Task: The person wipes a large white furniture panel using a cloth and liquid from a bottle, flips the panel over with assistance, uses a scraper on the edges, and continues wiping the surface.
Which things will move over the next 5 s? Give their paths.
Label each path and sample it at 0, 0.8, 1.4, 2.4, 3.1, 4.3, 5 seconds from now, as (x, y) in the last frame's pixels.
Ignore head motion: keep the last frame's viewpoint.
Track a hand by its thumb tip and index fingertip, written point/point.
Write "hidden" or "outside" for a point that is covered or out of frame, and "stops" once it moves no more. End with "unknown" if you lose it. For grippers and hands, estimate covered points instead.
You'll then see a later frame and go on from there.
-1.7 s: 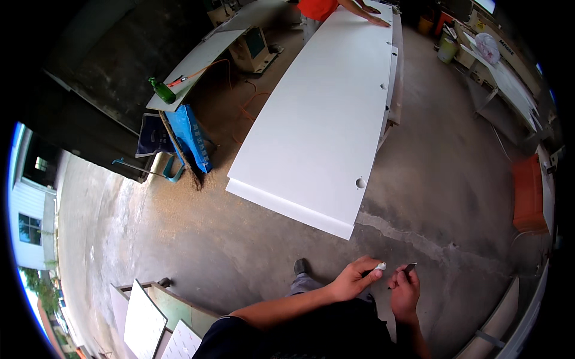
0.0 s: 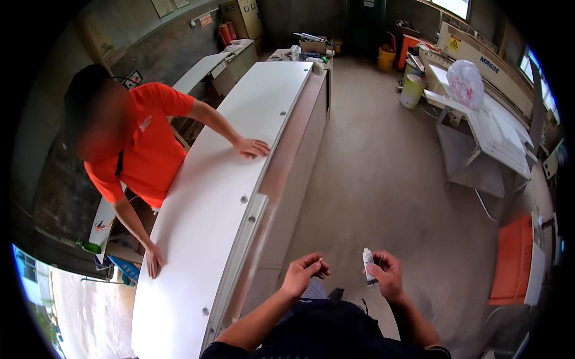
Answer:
white wiping cloth: (317, 64) (317, 64) (317, 64) (317, 64) (317, 64) (318, 59) (269, 76)
small white glue tube: (368, 266) (348, 69) (335, 54) (322, 38) (308, 48) (310, 43) hidden
small dark scraper blade: (377, 261) (361, 88) (345, 64) (323, 49) hidden hidden hidden
left hand: (318, 262)/(322, 251) (339, 83)/(342, 85) (335, 69)/(335, 73) (324, 46)/(323, 48) (321, 61)/(313, 63) (314, 60)/(310, 59) (285, 92)/(277, 94)
right hand: (369, 266)/(368, 259) (353, 89)/(350, 88) (343, 66)/(344, 68) (327, 51)/(326, 52) (312, 55)/(313, 56) (312, 54)/(308, 53) (265, 69)/(265, 69)

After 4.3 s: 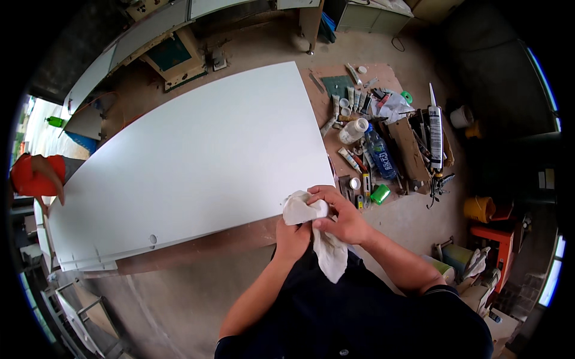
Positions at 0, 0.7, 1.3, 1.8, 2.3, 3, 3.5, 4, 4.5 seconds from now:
large white panel with printed film on one side: (171, 171) (171, 171) (171, 171) (171, 171) (163, 178) (144, 175) (142, 177) (145, 165) (177, 182)
white wiping cloth: (316, 229) (294, 102) (295, 99) (291, 68) (305, 103) (307, 83) (306, 85) (311, 81) (311, 84)
left hand: (310, 220)/(312, 207) (226, 187)/(216, 176) (227, 190)/(217, 178) (226, 189)/(216, 177) (243, 230)/(241, 234) (247, 207)/(254, 218) (248, 209)/(255, 219) (247, 211)/(253, 221) (253, 226)/(259, 231)
right hand: (318, 214)/(313, 206) (299, 85)/(304, 83) (297, 77)/(303, 78) (300, 51)/(306, 52) (292, 85)/(295, 86) (295, 67)/(294, 68) (298, 70)/(297, 71) (300, 67)/(298, 68) (294, 72)/(295, 74)

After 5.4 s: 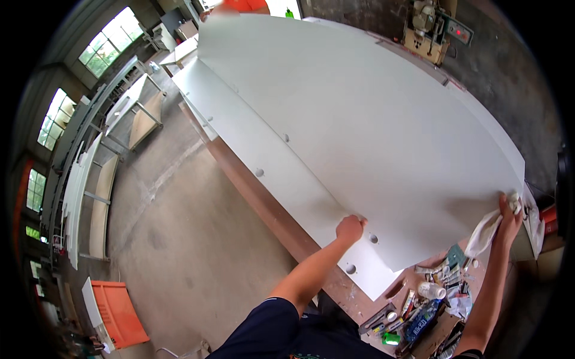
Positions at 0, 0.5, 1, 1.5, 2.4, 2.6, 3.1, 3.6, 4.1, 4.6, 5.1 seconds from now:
large white panel with printed film on one side: (337, 99) (280, 131) (267, 145) (284, 156) (282, 151) stops
white wiping cloth: (488, 229) (409, 338) (336, 321) (341, 333) (440, 285) (431, 285) (435, 284) (452, 280) (348, 252) (368, 256) (378, 170)
translucent white plastic bottle: (431, 291) (431, 291) (431, 291) (431, 291) (426, 285) (430, 277) (424, 283) stops
left hand: (363, 221)/(355, 227) (341, 231)/(349, 238) (273, 253)/(282, 250) (298, 249)/(301, 257) (280, 273)/(276, 280) (272, 279)/(269, 285) (278, 279)/(277, 283) (269, 274)/(268, 274) (303, 195)/(301, 180) stops
right hand: (503, 198)/(506, 192) (402, 318)/(413, 316) (344, 320)/(335, 311) (335, 345)/(345, 323) (450, 286)/(449, 285) (442, 290)/(438, 283) (428, 283)/(435, 279) (448, 284)/(457, 281) (337, 262)/(358, 249) (356, 260)/(382, 249) (374, 181)/(390, 171)

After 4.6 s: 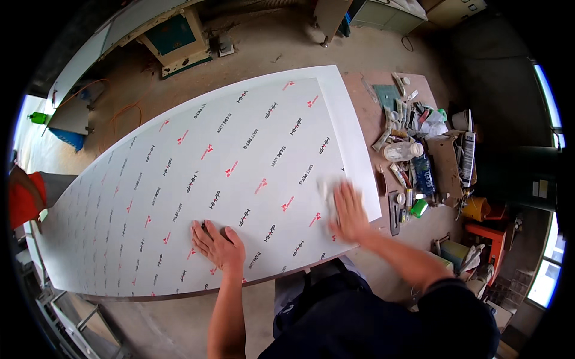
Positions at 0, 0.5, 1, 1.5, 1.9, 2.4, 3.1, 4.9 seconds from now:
white wiping cloth: (332, 193) (244, 119) (137, 147) (193, 125) (192, 220) (208, 264) (300, 184) (114, 203)
left hand: (226, 229)/(206, 221) (227, 233)/(207, 223) (144, 258)/(131, 252) (134, 265)/(123, 257) (129, 263)/(121, 255) (121, 257)/(115, 249) (128, 260)/(120, 252) (92, 273)/(85, 268)
right hand: (328, 207)/(335, 174) (253, 133)/(256, 105) (140, 142)/(141, 121) (189, 127)/(192, 109) (195, 223)/(191, 197) (220, 277)/(218, 257) (299, 171)/(318, 156) (112, 202)/(110, 186)

